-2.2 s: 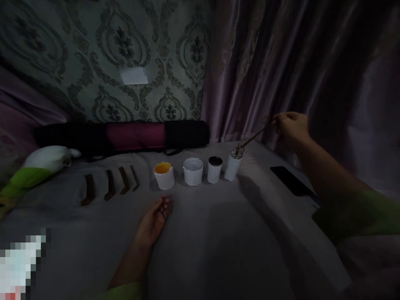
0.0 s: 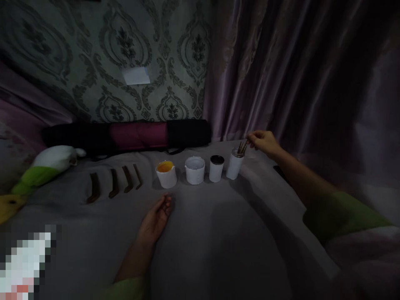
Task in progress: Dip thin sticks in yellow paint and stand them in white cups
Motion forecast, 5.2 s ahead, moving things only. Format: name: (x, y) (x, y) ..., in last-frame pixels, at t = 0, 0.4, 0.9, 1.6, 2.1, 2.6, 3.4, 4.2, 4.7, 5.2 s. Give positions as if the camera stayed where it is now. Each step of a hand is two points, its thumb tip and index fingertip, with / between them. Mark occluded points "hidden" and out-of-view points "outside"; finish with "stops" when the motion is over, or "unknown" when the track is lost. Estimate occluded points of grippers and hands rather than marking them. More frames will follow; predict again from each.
left hand: (165, 200)/(167, 196) (165, 200)/(167, 195) (165, 200)/(167, 195) (165, 200)/(167, 195) (165, 200)/(168, 195) (165, 200)/(167, 195) (163, 200)/(165, 195) (161, 201)/(163, 197) (162, 203)/(151, 217) (157, 204)/(156, 206)
right hand: (247, 136)/(246, 140) (246, 137)/(246, 141) (245, 140)/(244, 142) (246, 140)/(245, 143) (245, 143)/(245, 145) (245, 142)/(245, 146) (252, 138)/(251, 144) (259, 140)/(258, 148) (232, 175)/(235, 183) (215, 186)/(218, 193)

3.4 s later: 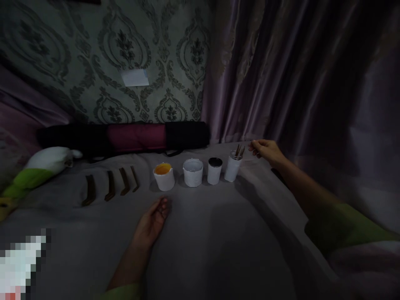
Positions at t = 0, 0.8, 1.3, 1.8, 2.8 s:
left hand: (161, 203)/(162, 198) (158, 203)/(161, 200) (159, 205)/(148, 221) (154, 207)/(153, 208) (161, 206)/(163, 201)
right hand: (250, 140)/(249, 146) (257, 143)/(256, 150) (230, 177)/(234, 186) (213, 188)/(216, 195) (201, 188)/(199, 195)

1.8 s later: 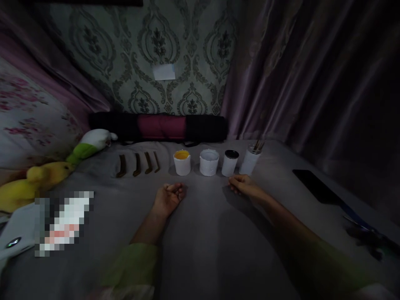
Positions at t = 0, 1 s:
left hand: (173, 186)/(172, 187) (178, 187)/(180, 183)
right hand: (228, 179)/(230, 186) (216, 177)/(213, 184)

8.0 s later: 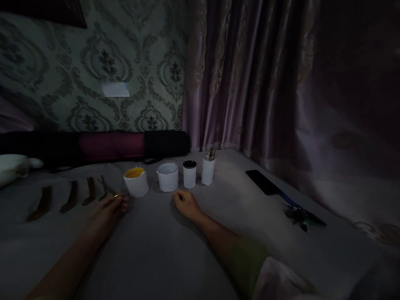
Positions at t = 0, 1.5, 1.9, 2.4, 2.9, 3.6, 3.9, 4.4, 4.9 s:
thin wooden paintbrush stick: (109, 188) (146, 175) (153, 176) (158, 186) (160, 189) (168, 190) (170, 193) stops
left hand: (123, 200)/(125, 195) (143, 205)/(149, 199) (142, 211)/(149, 201) (141, 214)/(150, 204) (141, 215)/(150, 205) (144, 216)/(151, 210) (146, 217)/(153, 211) (145, 207)/(148, 204) (150, 207)/(153, 206)
right hand: (175, 194)/(173, 202) (171, 193)/(169, 199) (170, 194)/(168, 199) (169, 194)/(167, 199) (167, 196)/(165, 197) (164, 199)/(163, 196) (163, 196)/(163, 197) (170, 193)/(170, 193) (167, 195)/(166, 194)

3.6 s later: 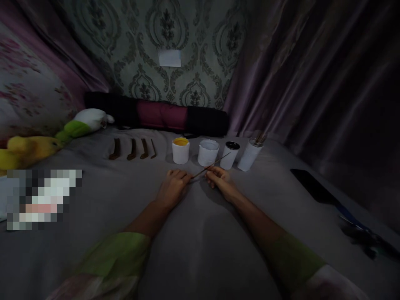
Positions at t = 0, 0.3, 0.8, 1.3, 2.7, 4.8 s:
thin wooden paintbrush stick: (211, 165) (213, 169) (211, 171) (214, 170) (210, 169) (285, 121)
left hand: (187, 182)/(193, 178) (189, 183)/(195, 180) (190, 174)/(191, 173) (194, 175)/(195, 176) (190, 175)/(192, 175) (180, 172)/(183, 169)
right hand: (208, 172)/(205, 170) (209, 170)/(206, 170) (214, 169)/(211, 169) (212, 169)/(209, 169) (231, 159)/(229, 160) (323, 100)/(311, 104)

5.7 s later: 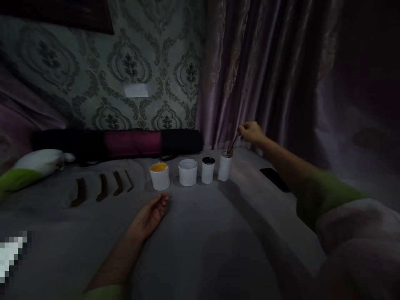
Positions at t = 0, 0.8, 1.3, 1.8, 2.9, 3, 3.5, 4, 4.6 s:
thin wooden paintbrush stick: (234, 142) (231, 147) (230, 148) (230, 149) hidden hidden hidden hidden hidden
right hand: (239, 127)/(237, 131) (234, 134)/(233, 139) (233, 138)/(232, 140) (232, 143)/(232, 144) (234, 143)/(234, 144) (234, 143)/(234, 144) (243, 146)/(241, 148) (233, 168)/(231, 169) (207, 184)/(206, 186)

